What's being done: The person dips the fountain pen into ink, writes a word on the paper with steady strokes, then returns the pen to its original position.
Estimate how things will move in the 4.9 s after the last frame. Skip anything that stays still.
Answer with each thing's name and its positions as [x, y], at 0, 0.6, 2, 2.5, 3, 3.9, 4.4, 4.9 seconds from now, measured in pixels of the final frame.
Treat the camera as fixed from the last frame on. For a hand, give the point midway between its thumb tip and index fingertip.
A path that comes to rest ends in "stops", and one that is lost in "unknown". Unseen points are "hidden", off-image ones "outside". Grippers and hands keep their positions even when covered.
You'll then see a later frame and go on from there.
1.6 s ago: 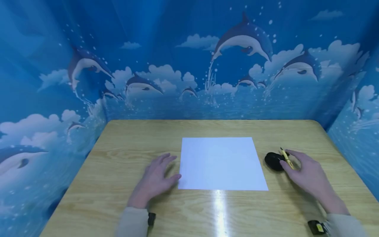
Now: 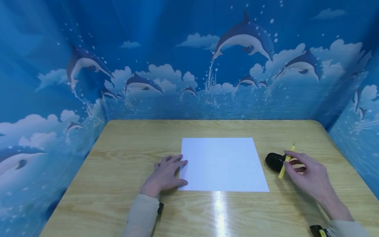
yellow fountain pen: [287, 162] [285, 157] [297, 165] [297, 166] [295, 166] [297, 165] [289, 163] [280, 162]
right hand: [286, 159] [286, 159] [287, 160] [284, 162] [281, 162] [284, 160] [274, 158] [265, 156]

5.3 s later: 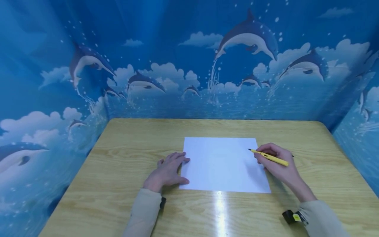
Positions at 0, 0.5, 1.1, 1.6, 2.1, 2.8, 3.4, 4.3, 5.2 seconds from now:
yellow fountain pen: [269, 157] [256, 154] [243, 152] [232, 150] [221, 148] [208, 145] [203, 145] [202, 146] [206, 146]
right hand: [256, 153] [243, 152] [231, 151] [222, 149] [212, 148] [199, 146] [194, 146] [193, 147] [198, 148]

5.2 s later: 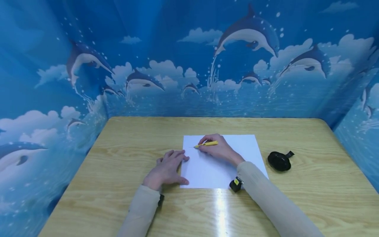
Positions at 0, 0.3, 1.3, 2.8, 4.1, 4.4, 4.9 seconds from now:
yellow fountain pen: [206, 144] [209, 144] [215, 145] [226, 145] [232, 147] [233, 147] [237, 147]
right hand: [198, 146] [200, 146] [207, 147] [217, 147] [223, 148] [225, 148] [228, 148]

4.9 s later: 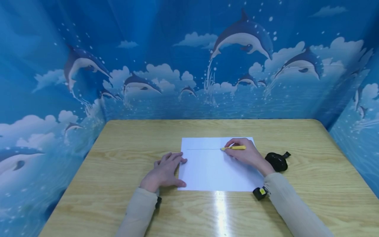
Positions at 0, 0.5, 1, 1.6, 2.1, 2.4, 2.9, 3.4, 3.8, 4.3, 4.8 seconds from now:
yellow fountain pen: [234, 148] [236, 148] [238, 148] [242, 148] [244, 148] [244, 148] [248, 148] [252, 148] [254, 148] [256, 148] [257, 147]
right hand: [225, 150] [227, 149] [230, 149] [233, 149] [235, 149] [236, 149] [239, 149] [243, 149] [245, 149] [246, 149] [248, 148]

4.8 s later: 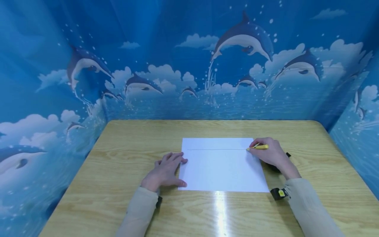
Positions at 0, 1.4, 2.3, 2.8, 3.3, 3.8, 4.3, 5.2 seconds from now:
yellow fountain pen: [258, 147] [226, 136] [226, 140] [228, 140] [228, 141] [228, 143] [229, 146] [228, 151]
right hand: [248, 149] [217, 135] [217, 140] [219, 140] [219, 141] [220, 145] [220, 148] [219, 154]

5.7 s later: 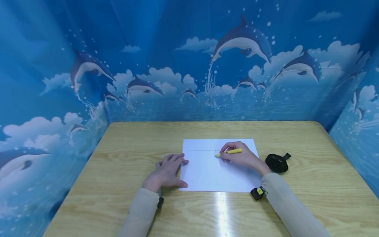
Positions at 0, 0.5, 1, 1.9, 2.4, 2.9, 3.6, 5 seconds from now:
yellow fountain pen: [229, 152] [228, 155] [227, 159] [224, 165] [220, 169] [218, 170] [232, 149] [229, 150]
right hand: [220, 155] [219, 159] [218, 163] [215, 169] [211, 174] [210, 175] [223, 149] [221, 151]

